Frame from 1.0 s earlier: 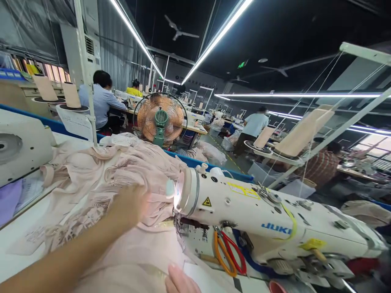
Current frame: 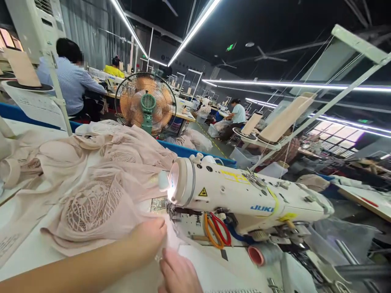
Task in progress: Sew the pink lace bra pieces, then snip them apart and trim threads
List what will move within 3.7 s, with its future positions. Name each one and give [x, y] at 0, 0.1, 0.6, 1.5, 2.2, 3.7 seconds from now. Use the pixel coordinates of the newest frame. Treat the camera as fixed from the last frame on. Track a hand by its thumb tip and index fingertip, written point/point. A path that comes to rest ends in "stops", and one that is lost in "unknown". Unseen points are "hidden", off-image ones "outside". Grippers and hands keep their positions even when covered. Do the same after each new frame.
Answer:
left hand: [156, 236]/[162, 229] [159, 249]/[167, 232] [166, 239]/[168, 221] [153, 240]/[166, 230] [149, 229]/[166, 230] [148, 209]/[161, 211]
right hand: [161, 281]/[160, 264] [161, 282]/[160, 262] [160, 286]/[160, 264] [153, 269]/[154, 243] [183, 273]/[176, 256] [173, 284]/[169, 274]

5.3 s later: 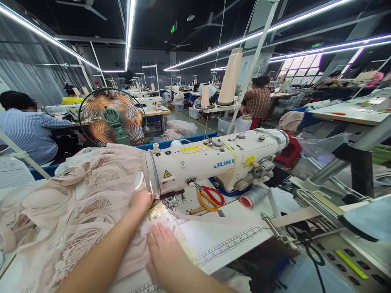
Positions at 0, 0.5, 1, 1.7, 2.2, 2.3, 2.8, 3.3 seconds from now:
pink lace bra: [107, 236] [101, 232] [96, 241] [98, 242] [101, 242] [101, 243] [99, 239] [105, 223]
right hand: [145, 264]/[148, 235] [157, 258]/[153, 236] [173, 263]/[165, 244] [174, 255]/[167, 234] [177, 254]/[169, 231] [174, 253]/[169, 231] [176, 251]/[170, 230] [177, 251]/[170, 229]

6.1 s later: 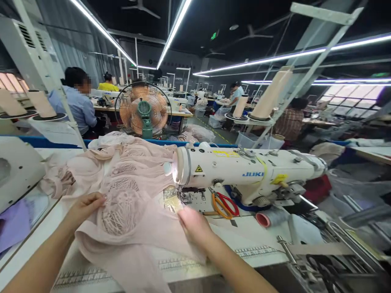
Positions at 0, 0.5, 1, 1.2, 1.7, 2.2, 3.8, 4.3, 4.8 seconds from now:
pink lace bra: [133, 218] [128, 206] [124, 208] [124, 204] [125, 201] [129, 194] [140, 202] [139, 206] [135, 202]
left hand: [106, 196]/[100, 204] [174, 226]/[182, 212] [180, 220]/[178, 205] [180, 212]/[177, 200] [173, 207]/[178, 202] [165, 214]/[180, 210] [109, 213]/[120, 204] [143, 187]/[147, 188] [171, 182]/[172, 181]
right hand: [182, 218]/[180, 222] [180, 223]/[174, 217] [186, 252]/[181, 237] [184, 244]/[180, 231] [176, 237]/[172, 216] [176, 236]/[175, 218] [194, 263]/[188, 264] [186, 228]/[180, 223] [163, 245]/[161, 214]

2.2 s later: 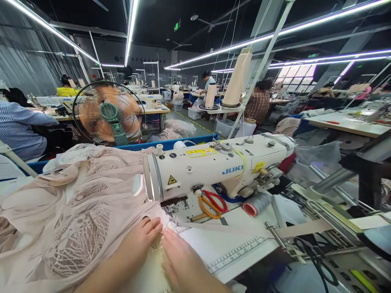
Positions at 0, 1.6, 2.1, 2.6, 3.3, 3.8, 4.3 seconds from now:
pink lace bra: [89, 234] [103, 251] [104, 253] [99, 244] [85, 252] [84, 250] [90, 243]
left hand: [147, 238]/[164, 227] [64, 268]/[84, 247] [113, 215]/[120, 213] [150, 196]/[153, 193] [157, 226]/[160, 214] [159, 224]/[162, 217] [158, 238]/[164, 232]
right hand: [162, 264]/[159, 240] outside [174, 248]/[165, 245] [145, 286]/[141, 242] [164, 273]/[161, 242] [167, 270]/[164, 241] [164, 262]/[162, 229]

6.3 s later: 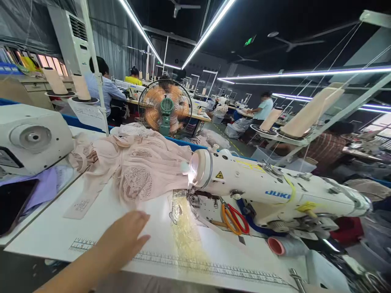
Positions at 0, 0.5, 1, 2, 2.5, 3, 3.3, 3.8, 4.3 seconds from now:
pink lace bra: hidden [183, 246] [136, 199] [135, 196] [132, 193] [130, 192] [130, 192] [135, 189] [139, 186]

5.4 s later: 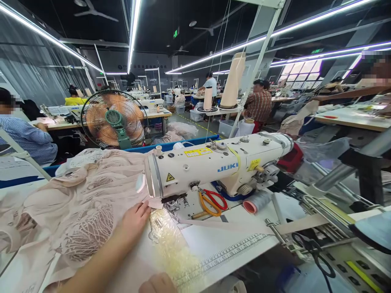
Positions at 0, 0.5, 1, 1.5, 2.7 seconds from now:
pink lace bra: [98, 230] [109, 230] [110, 247] [104, 241] [98, 247]

